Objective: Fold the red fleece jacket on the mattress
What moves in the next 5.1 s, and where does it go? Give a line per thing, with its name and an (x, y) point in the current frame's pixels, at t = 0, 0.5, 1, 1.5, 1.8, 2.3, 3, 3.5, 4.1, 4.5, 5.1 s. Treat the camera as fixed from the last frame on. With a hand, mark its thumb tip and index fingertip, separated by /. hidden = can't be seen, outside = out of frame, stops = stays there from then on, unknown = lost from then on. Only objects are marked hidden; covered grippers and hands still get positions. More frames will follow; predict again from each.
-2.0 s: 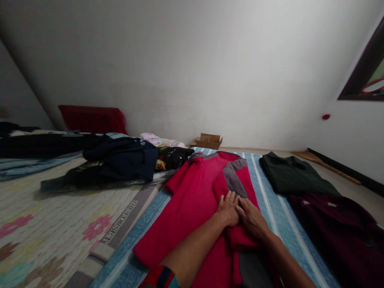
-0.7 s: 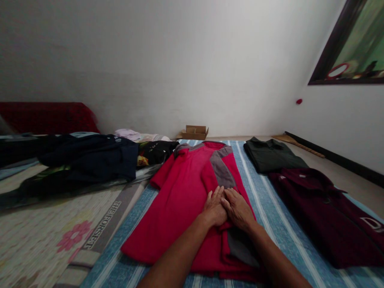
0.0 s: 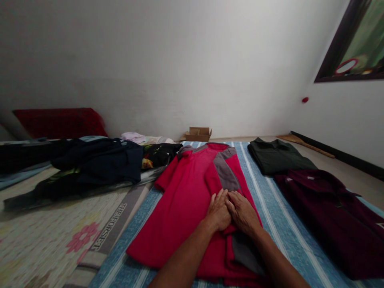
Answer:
right hand: (226, 202)/(225, 194) (227, 202)/(224, 194) (227, 202)/(223, 195) (227, 202)/(224, 195) (227, 201)/(224, 195) (227, 200)/(223, 194) (236, 197)/(231, 198) (252, 193)/(253, 190) (248, 194)/(252, 192) (247, 198)/(251, 196) (247, 199)/(250, 198)

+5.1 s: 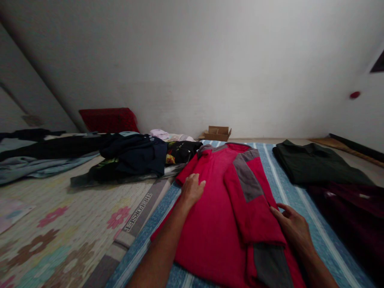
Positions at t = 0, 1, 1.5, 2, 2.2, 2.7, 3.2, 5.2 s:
red fleece jacket: (220, 200) (217, 199) (215, 198) (215, 198) (216, 199) (214, 198) (215, 200) (223, 190)
left hand: (203, 181)/(200, 176) (190, 179)/(190, 183) (190, 178)/(189, 182) (189, 186)/(186, 192) (189, 185)/(184, 194) (186, 190)/(182, 198) (196, 168)/(192, 169) (211, 169)/(215, 170)
right hand: (271, 206)/(275, 205) (272, 206)/(276, 206) (272, 205)/(275, 206) (272, 205)/(275, 206) (271, 206)/(275, 206) (272, 206)/(275, 206) (244, 183)/(246, 181) (202, 154)/(200, 155)

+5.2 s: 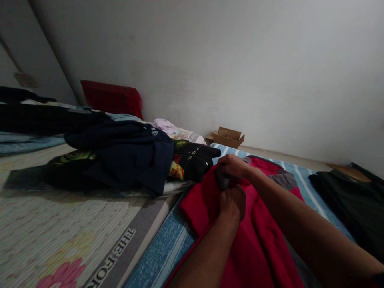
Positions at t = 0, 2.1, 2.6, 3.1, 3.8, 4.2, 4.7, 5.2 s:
red fleece jacket: (249, 232) (253, 231) (254, 230) (255, 231) (258, 239) (259, 241) (276, 249) (277, 245)
left hand: (236, 195)/(239, 195) (230, 186)/(229, 183) (253, 198)/(250, 186) (258, 191)/(254, 184) outside/(198, 285) unknown
right hand: (224, 168)/(220, 168) (293, 184)/(290, 184) (323, 175)/(325, 182) (320, 167)/(320, 172) (320, 175)/(322, 179) (337, 162)/(339, 167) (343, 149)/(352, 155) (345, 169)/(350, 169)

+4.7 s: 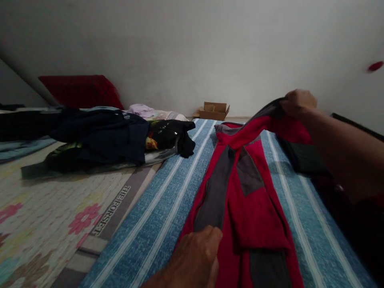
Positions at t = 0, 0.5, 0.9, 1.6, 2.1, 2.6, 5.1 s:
left hand: (210, 260)/(222, 253) (218, 255)/(223, 256) (215, 245)/(224, 233) (209, 257)/(219, 245) (234, 170)/(232, 158) (235, 175)/(230, 161) (218, 150)/(220, 146)
right hand: (279, 103)/(288, 106) (280, 119)/(285, 118) (251, 160)/(252, 159) (218, 229)/(217, 228) (227, 170)/(227, 177) (209, 124)/(212, 125) (215, 124)/(218, 124)

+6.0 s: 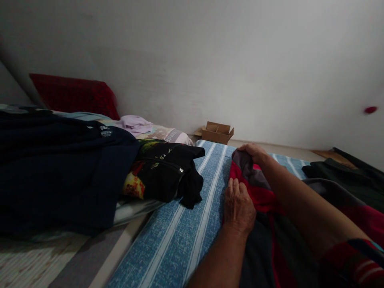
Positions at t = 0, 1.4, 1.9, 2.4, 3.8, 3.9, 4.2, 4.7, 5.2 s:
red fleece jacket: (273, 244) (265, 241) (266, 241) (267, 239) (266, 242) (265, 243) (264, 242) (260, 239) (256, 232)
left hand: (244, 196)/(244, 186) (244, 157)/(243, 154) (241, 155)/(242, 151) (245, 156)/(245, 150) (242, 157)/(240, 154) (241, 158)/(238, 157) (238, 157)/(235, 159) (240, 164)/(243, 160) (243, 169)/(241, 160)

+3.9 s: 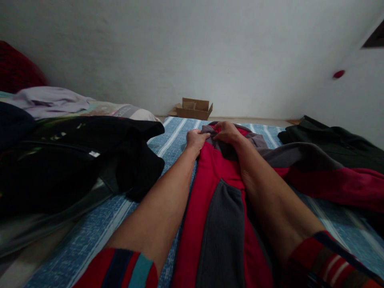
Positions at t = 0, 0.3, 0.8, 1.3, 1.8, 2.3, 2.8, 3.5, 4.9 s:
red fleece jacket: (239, 220) (237, 219) (233, 218) (229, 211) (232, 210) (232, 211) (232, 208) (238, 210) (236, 211)
left hand: (211, 134)/(209, 133) (208, 133)/(205, 137) (210, 141)/(214, 137) (214, 146)/(213, 137) (213, 145)/(213, 138) (209, 143)/(206, 136) (215, 141)/(211, 134) (216, 140)/(210, 133) unknown
right hand: (215, 139)/(213, 134) (212, 140)/(213, 134) (213, 141)/(211, 137) (215, 139)/(215, 138) (229, 144)/(229, 146) (226, 141)/(229, 143) (273, 155)/(278, 153) (271, 187)/(265, 186) (281, 162)/(276, 166)

